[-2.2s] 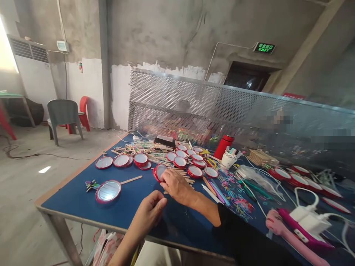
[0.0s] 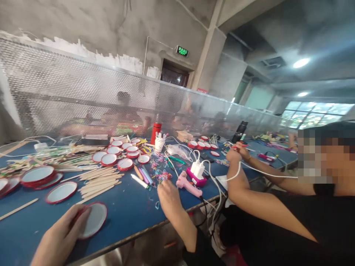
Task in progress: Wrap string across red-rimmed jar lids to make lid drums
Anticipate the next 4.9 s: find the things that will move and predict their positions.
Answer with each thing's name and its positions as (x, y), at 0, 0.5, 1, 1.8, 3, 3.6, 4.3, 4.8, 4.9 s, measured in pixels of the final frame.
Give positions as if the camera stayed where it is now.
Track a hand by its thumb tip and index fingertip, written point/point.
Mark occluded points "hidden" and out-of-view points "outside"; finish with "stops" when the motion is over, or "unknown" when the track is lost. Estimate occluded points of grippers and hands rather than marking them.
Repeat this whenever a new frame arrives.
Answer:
red-rimmed white jar lid: (90, 220) (92, 224) (93, 227) (90, 254) (98, 231) (96, 234) (101, 234) stops
thin elastic string: hidden hidden hidden (96, 227) (96, 249) (93, 237) (97, 236) (98, 238) (98, 239)
right hand: (162, 189)/(158, 192) (154, 185)/(156, 181) (130, 192)/(130, 193) (99, 216)/(99, 222) (99, 251)/(98, 260) (123, 233)/(125, 232) (115, 216)/(109, 212) (158, 207)/(160, 210) (157, 205)/(160, 211)

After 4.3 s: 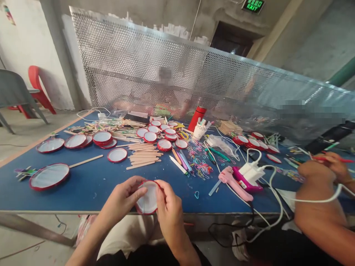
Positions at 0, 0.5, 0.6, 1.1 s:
red-rimmed white jar lid: (148, 197) (148, 198) (148, 198) (146, 214)
light blue elastic loop: (197, 195) (199, 197) (198, 193) (152, 189)
thin elastic string: (145, 198) (145, 199) (144, 200) (139, 217)
left hand: (148, 186)/(147, 186) (148, 185)/(147, 190) (148, 185)/(147, 191) (148, 196)/(148, 192)
right hand: (160, 188)/(153, 182) (199, 194)/(198, 196) (198, 191)/(198, 197) (153, 189)/(154, 196)

